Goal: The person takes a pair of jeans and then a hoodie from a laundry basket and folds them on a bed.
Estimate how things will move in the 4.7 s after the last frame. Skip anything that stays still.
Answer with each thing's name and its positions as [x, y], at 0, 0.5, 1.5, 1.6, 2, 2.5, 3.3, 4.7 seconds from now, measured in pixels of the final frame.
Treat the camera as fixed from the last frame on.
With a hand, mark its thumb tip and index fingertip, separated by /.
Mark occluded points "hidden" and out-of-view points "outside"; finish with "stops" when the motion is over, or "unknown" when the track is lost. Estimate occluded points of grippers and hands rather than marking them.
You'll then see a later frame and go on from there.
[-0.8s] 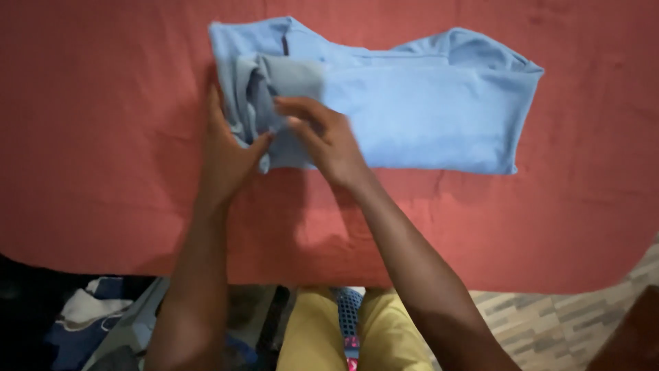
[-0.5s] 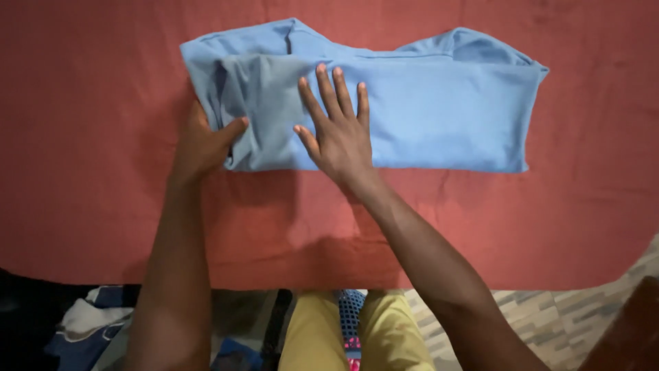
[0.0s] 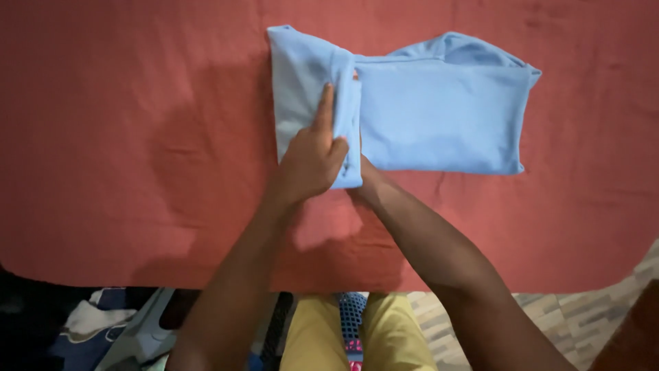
light blue hoodie: [391, 111] [385, 100] [367, 128] [365, 130] [357, 142] [352, 142] [337, 145] [349, 180]
left hand: [343, 136]/[323, 85] [339, 115]/[333, 82] [380, 159]/[348, 80] [380, 157]/[355, 83] [379, 183]/[417, 157] [372, 178]/[406, 156] [352, 166]/[360, 133] [363, 202]/[369, 142]
right hand: [305, 123]/[307, 78] [378, 132]/[388, 93] [463, 172]/[449, 151] [460, 169]/[445, 147] [474, 174]/[451, 147] [452, 182]/[446, 155] [374, 171]/[380, 143] [354, 221]/[367, 153]

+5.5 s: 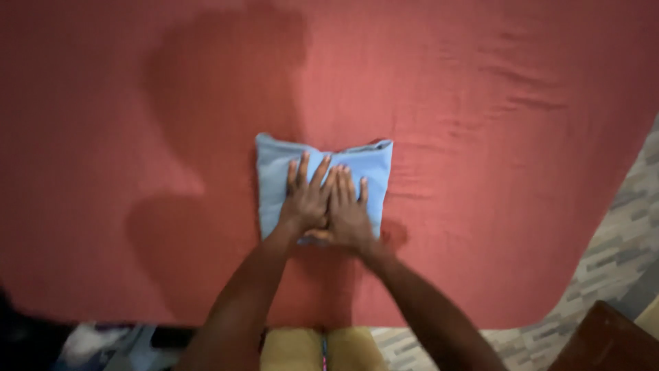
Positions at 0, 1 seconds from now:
light blue hoodie: [323, 192] [264, 205]
left hand: [329, 200]/[331, 166] [237, 197]/[205, 163]
right hand: [305, 235]/[332, 175] [321, 210]/[341, 183]

